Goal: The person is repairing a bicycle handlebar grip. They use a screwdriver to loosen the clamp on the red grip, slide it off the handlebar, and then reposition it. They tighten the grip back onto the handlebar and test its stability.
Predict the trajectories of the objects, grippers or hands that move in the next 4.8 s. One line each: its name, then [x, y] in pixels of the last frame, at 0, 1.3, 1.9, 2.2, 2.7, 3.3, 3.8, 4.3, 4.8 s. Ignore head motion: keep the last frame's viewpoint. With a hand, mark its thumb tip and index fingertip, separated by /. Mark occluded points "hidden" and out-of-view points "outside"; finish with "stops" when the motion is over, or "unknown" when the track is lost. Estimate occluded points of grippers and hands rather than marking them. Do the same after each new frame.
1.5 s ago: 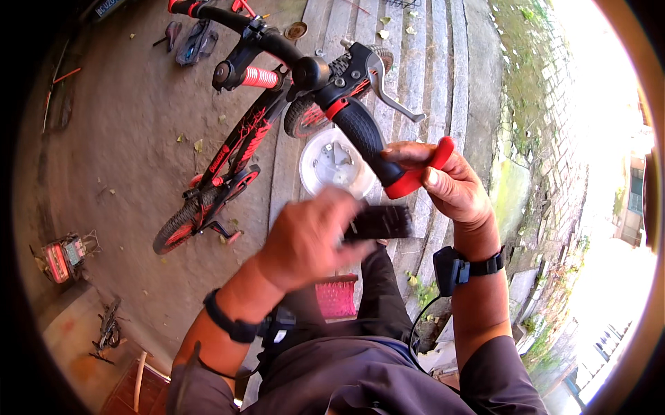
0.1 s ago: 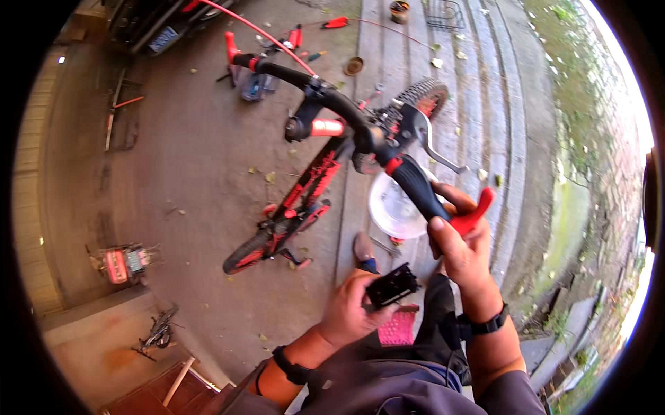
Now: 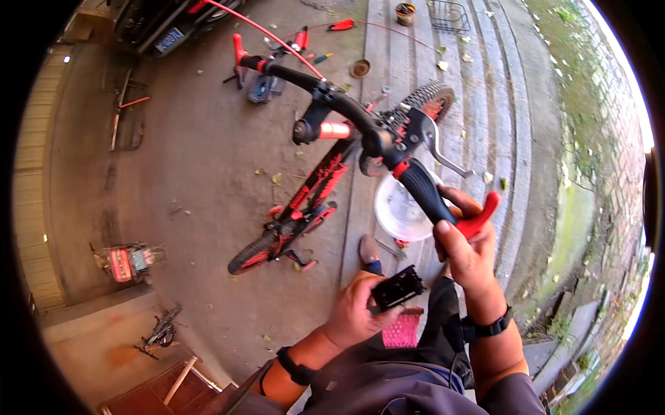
black folding multi-tool: [397, 289] [400, 290] [398, 288] [399, 287] [395, 275] [400, 238] [398, 230] [398, 223] [398, 263]
small stool with pink woven seat: [401, 329] [401, 329] [401, 329] [401, 329] [401, 329] [386, 327] [387, 323] [402, 292] hidden
left hand: [403, 307]/[386, 279] [407, 307]/[388, 279] [402, 307]/[386, 283] [404, 306]/[387, 280] [400, 294]/[386, 274] [398, 243]/[396, 245] [397, 237]/[396, 238] [398, 231]/[398, 230] [400, 272]/[405, 269]
right hand: [439, 225]/[439, 192] [435, 233]/[438, 197] [422, 236]/[433, 190] [420, 232]/[436, 186] [446, 260]/[455, 218] [391, 308]/[390, 302] [395, 316]/[396, 313] [417, 300]/[417, 297] [416, 268]/[405, 255]

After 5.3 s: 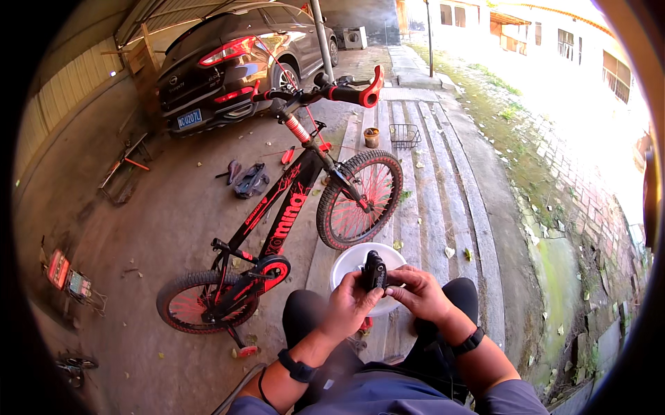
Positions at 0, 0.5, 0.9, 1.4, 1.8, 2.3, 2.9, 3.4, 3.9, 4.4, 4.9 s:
black and red bicycle: [294, 192] [294, 192] [294, 192] [294, 192] [302, 193] [307, 188] [303, 188] [308, 187] [281, 186] [305, 182] [312, 183]
black folding multi-tool: [374, 273] [358, 198] [364, 209] [393, 183] [409, 175] [418, 172] [410, 157] [406, 160] [422, 162] [415, 203] [410, 224]
left hand: [378, 291]/[371, 275] [365, 218]/[355, 202] [372, 213]/[359, 199] [408, 194]/[387, 179] [375, 115]/[358, 86] [376, 110]/[362, 87] [374, 111]/[363, 86] [375, 111]/[363, 86] [379, 112]/[366, 86] [375, 114]/[363, 87] [373, 117]/[358, 89]
right hand: [388, 291]/[384, 277] [379, 216]/[376, 212] [384, 199]/[381, 187] [414, 183]/[396, 170] [433, 167]/[418, 154] [443, 152]/[419, 145] [434, 128]/[402, 126] [427, 129]/[396, 128] [437, 134]/[411, 133] [421, 180]/[407, 185] [413, 204]/[402, 210]

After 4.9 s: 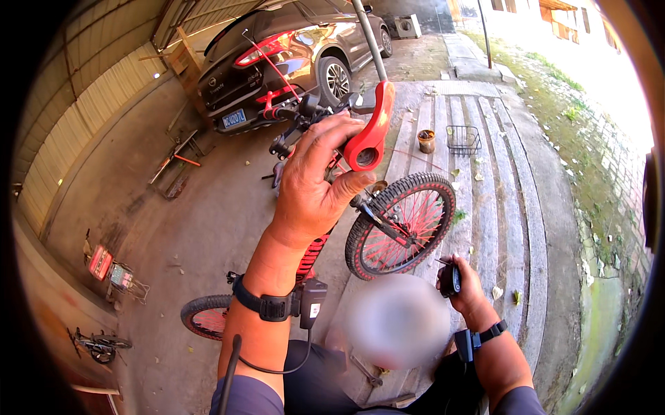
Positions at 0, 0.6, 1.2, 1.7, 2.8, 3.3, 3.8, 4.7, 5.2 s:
black and red bicycle: [320, 239] [318, 240] [354, 217] [378, 207] [370, 197] [344, 206] [344, 206] [343, 205] [338, 206]
black folding multi-tool: [449, 280] [450, 279] [441, 288] [430, 297] [441, 283] [405, 269] [361, 250] [385, 272] [350, 202]
left hand: [381, 180]/[358, 125] [383, 183]/[359, 127] [363, 176]/[346, 128] [344, 184]/[319, 122] [350, 196]/[323, 133] [394, 299]/[390, 259] [373, 289]/[344, 238] [380, 274]/[356, 226] [368, 234]/[342, 199]
right hand: [457, 254]/[443, 260] [459, 256]/[446, 260] [431, 259]/[419, 266] [436, 269]/[419, 276] [452, 254]/[431, 252] [411, 268]/[394, 232] [424, 194]/[401, 160] [379, 102]/[355, 114] [381, 103]/[353, 113]

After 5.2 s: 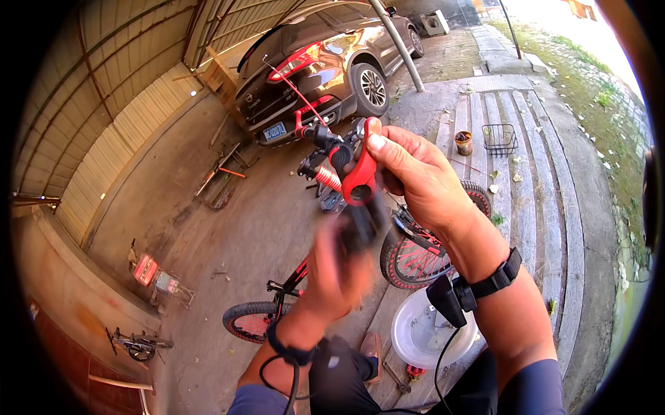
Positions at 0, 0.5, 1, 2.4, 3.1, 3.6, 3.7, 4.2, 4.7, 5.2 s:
black and red bicycle: [351, 228] [356, 229] [352, 219] [344, 224] [360, 227] [372, 230] [373, 230] [374, 232] [373, 236] [371, 240]
black folding multi-tool: [359, 226] [349, 214] [360, 236] [351, 247] [411, 248] [416, 197] [411, 195] [400, 200] [392, 203] [387, 207]
left hand: [371, 256]/[356, 222] [355, 238]/[352, 224] [359, 267]/[349, 236] [344, 272]/[348, 248] [391, 270]/[377, 237] [356, 178]/[355, 151] [356, 178]/[356, 151] [351, 181]/[352, 148] [342, 173]/[358, 152] [353, 169]/[364, 155]
right hand: [375, 135]/[354, 145] [379, 129]/[360, 142] [380, 129]/[363, 144] [389, 179]/[373, 152] [418, 264]/[416, 222] [406, 216]/[428, 165] [401, 215]/[424, 163] [400, 215]/[414, 166] [400, 210]/[402, 169] [398, 207]/[399, 172]

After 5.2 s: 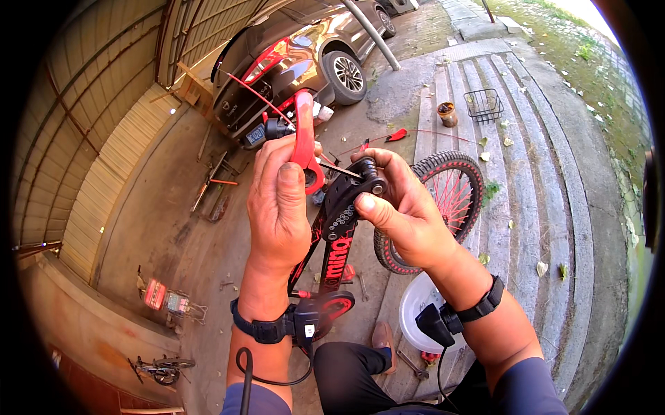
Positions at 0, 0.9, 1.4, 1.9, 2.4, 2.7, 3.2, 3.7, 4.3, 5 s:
black and red bicycle: [335, 239] [330, 242] [324, 240] [318, 239] [310, 241] [310, 245] [312, 245] [303, 247] [305, 247] [283, 253]
black folding multi-tool: [348, 199] [346, 206] [350, 206] [357, 202] [363, 209] [365, 214] [374, 208] [376, 207] [402, 207] [356, 307]
left hand: [293, 164]/[313, 145] [297, 163]/[313, 150] [340, 176]/[322, 149] [328, 164]/[321, 145] [336, 161]/[328, 151] [339, 165]/[328, 153] [343, 162]/[329, 151] [356, 171]/[329, 146] [369, 173]/[332, 127] [386, 343]/[373, 272]
right hand: [358, 198]/[358, 157] [362, 192]/[349, 166] [366, 181]/[352, 158] [385, 167]/[355, 152] [398, 162]/[351, 161] [401, 161]/[347, 169] [398, 153]/[347, 180] [395, 156]/[352, 173] [418, 164]/[394, 176] [348, 347]/[344, 285]

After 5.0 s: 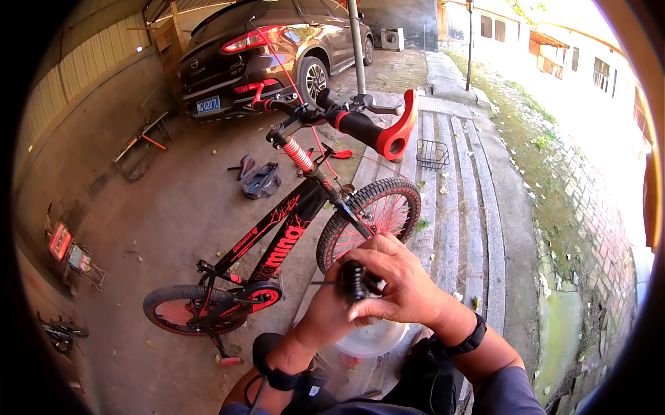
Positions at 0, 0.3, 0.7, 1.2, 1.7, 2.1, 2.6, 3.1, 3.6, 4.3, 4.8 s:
black and red bicycle: [294, 218] [280, 215] [277, 214] [275, 214] [276, 212] [276, 214] [274, 217] [277, 216] [279, 216] [276, 221] [270, 224]
black folding multi-tool: [355, 282] [331, 315] [322, 323] [319, 326] [320, 325] [322, 325] [319, 322] [317, 322] stops
left hand: [383, 316]/[362, 255] [345, 330]/[340, 309] [335, 335]/[331, 319] [332, 335]/[328, 321] [333, 335]/[329, 321] [334, 334]/[330, 322] [331, 331]/[327, 321] stops
right hand: [352, 319]/[352, 259] [374, 184]/[392, 136] [380, 148]/[398, 136] [384, 148]/[397, 136] [385, 150]/[394, 133] [385, 149]/[395, 135] [380, 161]/[414, 105] [384, 154]/[389, 120] [393, 160]/[393, 123] [417, 141]/[414, 134] [431, 148]/[414, 135]

